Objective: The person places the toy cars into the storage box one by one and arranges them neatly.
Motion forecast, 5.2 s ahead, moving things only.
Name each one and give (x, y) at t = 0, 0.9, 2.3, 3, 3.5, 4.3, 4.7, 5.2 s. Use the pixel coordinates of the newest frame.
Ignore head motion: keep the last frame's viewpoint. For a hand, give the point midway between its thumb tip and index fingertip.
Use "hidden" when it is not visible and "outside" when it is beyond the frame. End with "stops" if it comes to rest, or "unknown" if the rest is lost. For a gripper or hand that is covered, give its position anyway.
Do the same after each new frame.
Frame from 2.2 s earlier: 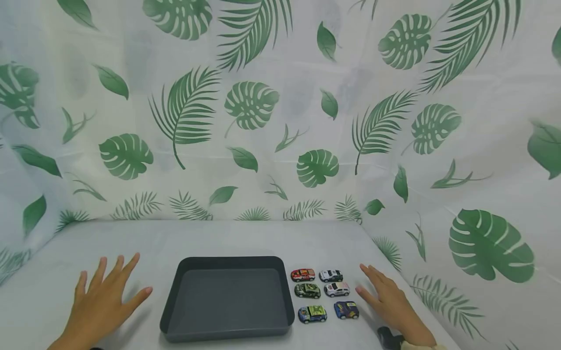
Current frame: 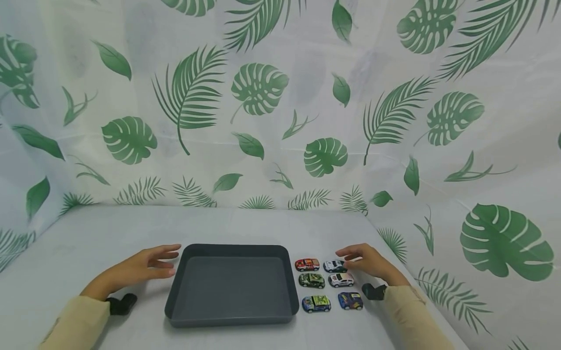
white and black toy car: (336, 265) (335, 265) (323, 253) (306, 251) (294, 252) (273, 252) (261, 251) (247, 256)
right hand: (348, 260) (345, 266) (332, 252) (316, 250) (304, 249) (282, 250) (271, 250) (258, 255)

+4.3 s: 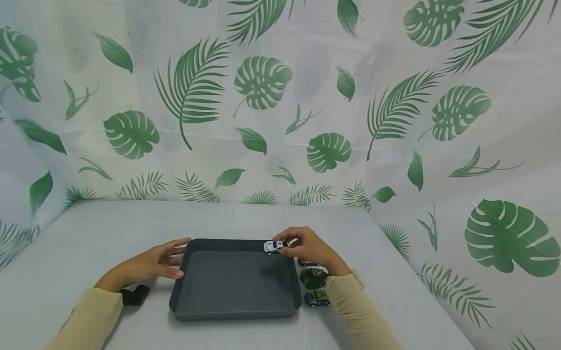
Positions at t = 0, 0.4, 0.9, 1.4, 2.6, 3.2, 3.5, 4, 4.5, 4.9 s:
white and black toy car: (276, 247) (265, 247) (251, 251) (237, 253) (215, 256) (207, 258) stops
right hand: (285, 245) (275, 246) (261, 250) (248, 252) (227, 255) (220, 258) (219, 260) (220, 255) (223, 255) (228, 255)

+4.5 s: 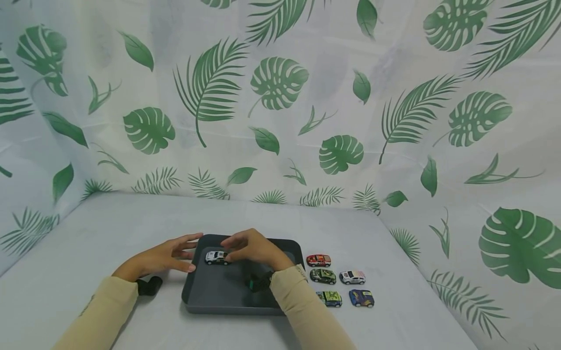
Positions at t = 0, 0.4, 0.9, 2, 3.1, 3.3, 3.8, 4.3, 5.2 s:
right hand: (235, 252) (239, 252) (248, 251) (270, 249) (295, 252) (300, 252) (312, 254) (327, 254) (350, 252)

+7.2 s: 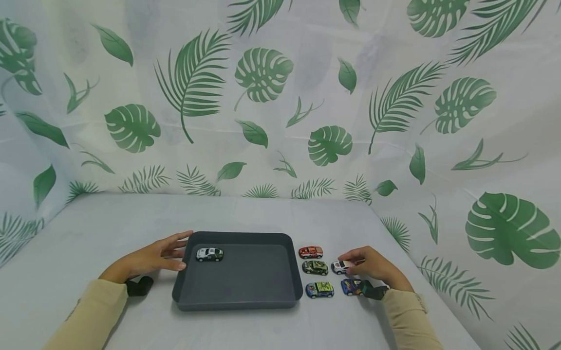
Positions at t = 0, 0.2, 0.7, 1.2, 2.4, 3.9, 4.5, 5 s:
white and pink toy car: (344, 266) (343, 265) (337, 257) (331, 254) (306, 254) (271, 257) (256, 258) (245, 261)
right hand: (352, 267) (351, 264) (344, 257) (337, 254) (313, 252) (280, 256) (265, 257) (254, 261)

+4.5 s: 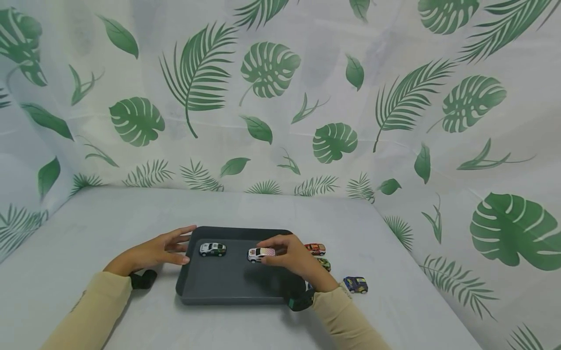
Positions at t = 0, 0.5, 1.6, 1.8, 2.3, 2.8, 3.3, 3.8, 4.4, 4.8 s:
white and pink toy car: (261, 255) (250, 258) (231, 260) (228, 262) (221, 263) (212, 263) stops
right hand: (269, 254) (258, 257) (239, 259) (237, 260) (231, 261) (222, 260) (219, 261) (226, 257) (234, 259) (245, 263)

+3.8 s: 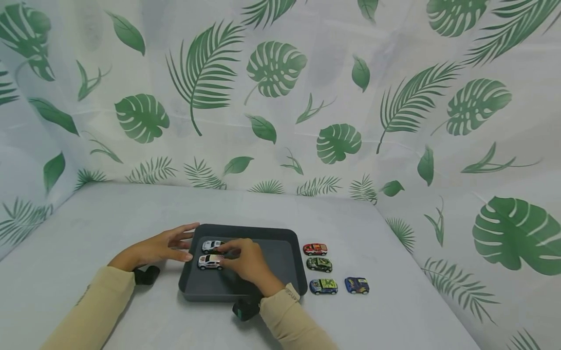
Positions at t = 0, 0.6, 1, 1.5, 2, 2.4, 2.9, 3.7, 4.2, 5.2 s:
right hand: (229, 255) (237, 257) (248, 261) (263, 263) (276, 262) (286, 262) (300, 261) (320, 261) (330, 266) (358, 271)

